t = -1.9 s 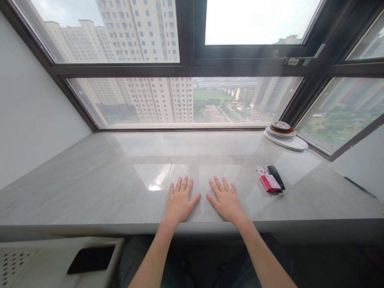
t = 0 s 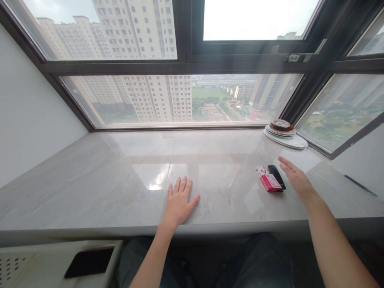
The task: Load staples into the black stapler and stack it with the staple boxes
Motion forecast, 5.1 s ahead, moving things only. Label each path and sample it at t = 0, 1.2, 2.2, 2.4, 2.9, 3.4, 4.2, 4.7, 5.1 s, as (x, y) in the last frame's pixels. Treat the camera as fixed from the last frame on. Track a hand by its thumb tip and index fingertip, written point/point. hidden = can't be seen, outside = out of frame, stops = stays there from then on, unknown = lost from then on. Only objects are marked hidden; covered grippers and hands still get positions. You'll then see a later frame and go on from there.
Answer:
black stapler: (277, 176) (216, 187) (218, 187) (220, 189) (201, 186) (213, 186) stops
pink staple box: (272, 181) (171, 191) (149, 198) stops
pink staple box: (269, 184) (175, 191) (159, 180) stops
pink staple box: (267, 186) (179, 192) (180, 191) (182, 195) (198, 203) stops
small white patterned box: (263, 170) (183, 178) stops
left hand: (198, 196)/(194, 180) (177, 189)/(170, 182) (185, 190)/(181, 183) (188, 195)/(182, 189) (202, 209)/(202, 191) (194, 208)/(196, 197) (193, 206)/(196, 194) (193, 207)/(194, 196) (193, 207)/(192, 197)

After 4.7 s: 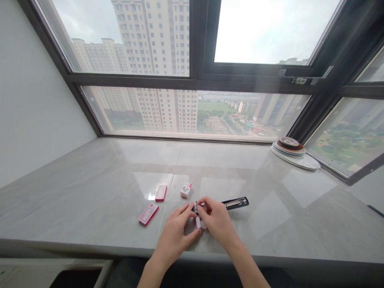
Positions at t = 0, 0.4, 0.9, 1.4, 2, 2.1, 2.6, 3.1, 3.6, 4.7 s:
black stapler: (220, 207) (220, 207) (222, 208) (222, 208) (223, 209) (222, 208) (206, 204) (213, 203) (217, 208) (162, 199)
pink staple box: (161, 193) (161, 193) (161, 193) (161, 193) (161, 193) (161, 193) (161, 193) (161, 193) (165, 192) (152, 188)
pink staple box: (202, 223) (206, 223) (212, 223) (213, 222) (214, 223) (214, 223) (214, 223) (167, 223) (166, 208) hidden
left hand: (198, 230)/(199, 217) (197, 230)/(196, 218) (202, 218)/(201, 223) (204, 219)/(201, 227) (208, 222)/(208, 213) (208, 221)/(208, 212) (214, 226)/(210, 221) (173, 221)/(171, 219) (172, 206)/(170, 190) (155, 198)/(161, 191)
right hand: (200, 208)/(198, 210) (212, 223)/(209, 226) (229, 219)/(234, 230) (223, 222)/(226, 230) (241, 219)/(242, 220) (246, 214)/(244, 207) (205, 208)/(207, 202) (212, 206)/(215, 202) (214, 205)/(214, 200) (159, 213)/(160, 207)

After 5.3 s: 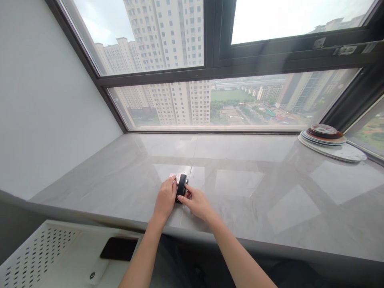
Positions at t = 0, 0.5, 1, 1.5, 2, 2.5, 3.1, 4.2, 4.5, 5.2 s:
black stapler: (181, 187) (184, 185) (183, 190) (183, 190) (183, 190) (183, 190) (183, 190) (234, 185) stops
pink staple box: hidden hidden (174, 194) (174, 194) (174, 194) (174, 194) (174, 194) (174, 194) (177, 192) (229, 207)
left hand: (176, 184)/(179, 177) (183, 192)/(187, 185) (222, 210)/(220, 193) (221, 211)/(221, 194) (222, 211)/(220, 194) (221, 210)/(220, 194) (222, 215)/(222, 195) (218, 201)/(220, 188) (193, 198)/(189, 186) (226, 214)/(228, 199)
right hand: (180, 198)/(181, 192) (244, 199)/(241, 188) unknown

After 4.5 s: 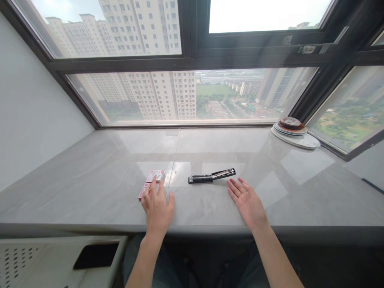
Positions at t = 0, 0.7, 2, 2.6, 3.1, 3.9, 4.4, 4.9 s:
black stapler: (212, 177) (212, 177) (212, 177) (212, 184) (213, 189) (208, 189) (208, 186) (219, 194)
pink staple box: (156, 189) (209, 197) (209, 201) (211, 201) (211, 201) (211, 201) (211, 201) (192, 198)
left hand: (172, 193)/(168, 181) (204, 205)/(206, 190) (203, 199)/(205, 195) (198, 194)/(197, 188) (198, 197)/(197, 190) (199, 197)/(198, 190) (189, 197)/(199, 190) (190, 207)/(197, 186)
right hand: (245, 183)/(240, 179) (218, 194)/(220, 201) (216, 206)/(214, 199) (207, 191)/(205, 190) (204, 192)/(202, 185) (215, 183)/(215, 179) (211, 187)/(212, 184) (220, 190)/(216, 186)

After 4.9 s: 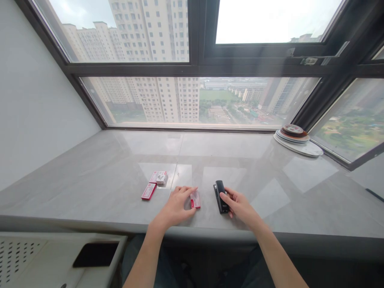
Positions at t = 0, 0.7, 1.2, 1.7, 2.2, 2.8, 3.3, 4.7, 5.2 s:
black stapler: (221, 197) (213, 195) (213, 195) (213, 196) (213, 195) (213, 196) (213, 195) (289, 186) (289, 186)
pink staple box: (149, 191) (149, 192) (200, 198) (206, 202) (206, 202) (206, 202) (205, 205) (280, 192) (280, 192)
pink staple box: (154, 178) (154, 178) (154, 178) (163, 188) (174, 199) (206, 199) (204, 198) (284, 189) (284, 189)
pink staple box: (195, 200) (206, 205) (206, 205) (206, 205) (206, 205) (206, 205) (205, 208) (278, 194) (278, 194)
small white patterned box: (161, 178) (161, 178) (161, 178) (161, 178) (161, 178) (161, 178) (195, 183) (273, 177) (273, 177)
left hand: (193, 208)/(200, 188) (153, 197)/(147, 187) (199, 207)/(202, 190) (169, 175)/(174, 168) (174, 208)/(173, 193) (200, 200)/(196, 182) (193, 179)/(193, 180) unknown
right hand: (223, 194)/(218, 190) (218, 192)/(218, 184) (215, 196)/(214, 189) (216, 197)/(215, 191) (216, 196)/(214, 190) (219, 198)/(220, 190) (208, 211)/(209, 194) (303, 199)/(305, 192) (224, 197)/(224, 184)

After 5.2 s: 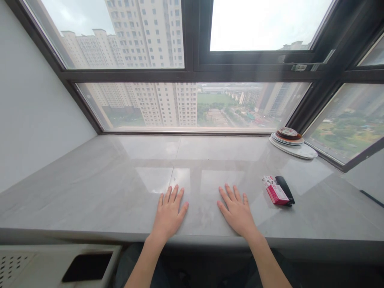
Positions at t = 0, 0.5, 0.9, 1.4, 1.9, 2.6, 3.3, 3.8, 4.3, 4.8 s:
black stapler: (286, 190) (286, 190) (286, 190) (286, 190) (286, 190) (286, 190) (286, 190) (286, 190) (284, 190) (222, 192)
pink staple box: (277, 196) (277, 196) (277, 196) (277, 196) (277, 196) (277, 196) (277, 196) (277, 196) (276, 196) (213, 199)
pink staple box: (280, 193) (280, 193) (280, 193) (280, 193) (280, 193) (280, 193) (280, 193) (280, 193) (279, 193) (214, 194)
pink staple box: (274, 198) (274, 198) (274, 198) (274, 198) (274, 198) (274, 198) (274, 198) (274, 198) (273, 199) (213, 203)
small white patterned box: (269, 181) (269, 181) (269, 181) (269, 181) (269, 181) (269, 181) (269, 181) (269, 181) (268, 181) (214, 181)

